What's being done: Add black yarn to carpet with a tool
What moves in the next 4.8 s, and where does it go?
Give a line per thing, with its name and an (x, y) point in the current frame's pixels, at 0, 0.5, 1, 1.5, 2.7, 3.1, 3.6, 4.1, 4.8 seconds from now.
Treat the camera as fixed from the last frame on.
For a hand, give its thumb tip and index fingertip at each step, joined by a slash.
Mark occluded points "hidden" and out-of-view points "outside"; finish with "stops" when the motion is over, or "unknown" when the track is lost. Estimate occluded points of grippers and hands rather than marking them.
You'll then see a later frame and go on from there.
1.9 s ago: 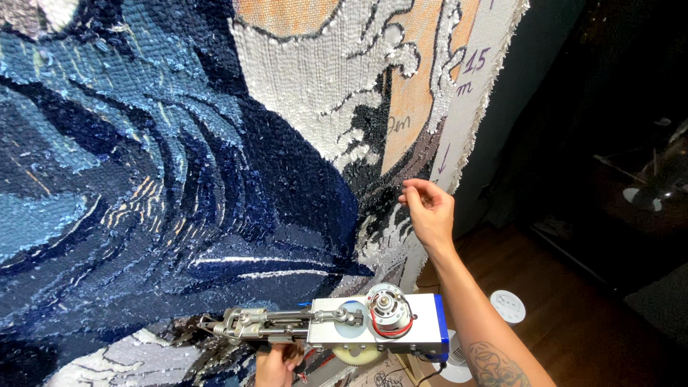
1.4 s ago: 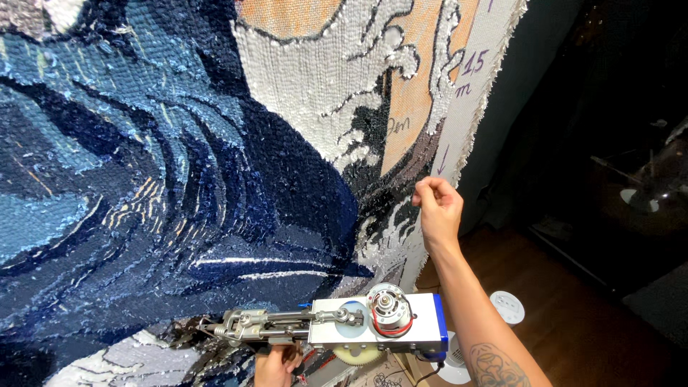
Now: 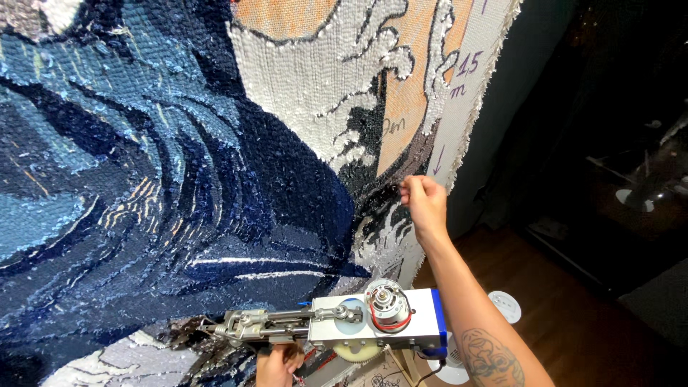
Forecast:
black yarn strand: (401, 182) (394, 196) (389, 180) (397, 170) (425, 147) (401, 169) (401, 169) (422, 173) (389, 193)
right hand: (408, 180)/(401, 185) (400, 197)/(400, 209) (392, 179)/(392, 195) (400, 169)/(400, 184) (430, 146)/(427, 145) (406, 167)/(406, 167) (406, 167)/(404, 167) (429, 170)/(424, 174) (392, 192)/(389, 196)

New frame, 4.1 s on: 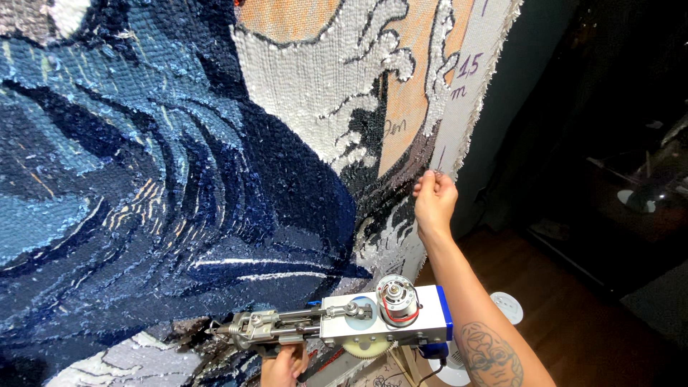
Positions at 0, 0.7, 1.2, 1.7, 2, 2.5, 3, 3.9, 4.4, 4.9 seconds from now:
white and blue tufting gun: (347, 319) (348, 323) (345, 324) (336, 321) (335, 323) (340, 321) (340, 321) (297, 361) (292, 360) (293, 351)
black yarn strand: (423, 175) (390, 194) (375, 188) (363, 197) (359, 198) (360, 192) (370, 211) (363, 234) (361, 208) (375, 209)
left hand: (296, 339)/(290, 358) (297, 343)/(283, 363) (292, 347)/(288, 358) (287, 340)/(287, 372) (286, 342)/(285, 376) (291, 342)/(288, 372) (291, 344)/(285, 372) (259, 362)/(262, 361) (248, 366)/(251, 361) (245, 359)/(265, 368)
right hand: (429, 171)/(424, 175) (393, 194)/(390, 198) (377, 186)/(376, 194) (367, 194)/(364, 202) (361, 196)/(363, 204) (364, 187)/(360, 200) (371, 214)/(373, 223) (371, 237)/(365, 240) (363, 206)/(363, 215) (382, 209)/(374, 214)

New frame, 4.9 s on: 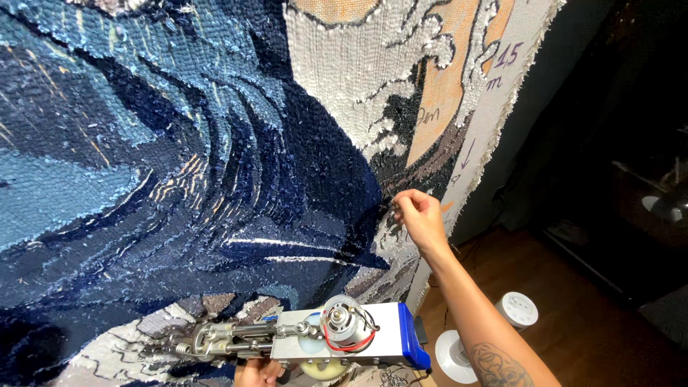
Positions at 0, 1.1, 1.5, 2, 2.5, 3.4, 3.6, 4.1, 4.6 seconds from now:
white and blue tufting gun: (304, 336) (311, 333) (309, 330) (308, 333) (310, 334) (311, 339) (304, 343) outside outside
black yarn strand: (394, 199) (382, 219) (386, 206) (386, 201) (387, 202) (388, 217) (369, 238) hidden hidden
left hand: (258, 340)/(277, 350) (268, 339)/(273, 362) (269, 338)/(269, 368) (267, 341)/(267, 371) (268, 345)/(269, 371) (263, 352)/(262, 382) (257, 354)/outside outside outside
right hand: (401, 200)/(393, 204) (384, 218)/(385, 226) (399, 204)/(386, 202) (390, 202)/(389, 201) (389, 205)/(390, 199) (399, 217)/(390, 213) (370, 239)/(370, 235) (290, 325)/(269, 303) (364, 324)/(358, 326)

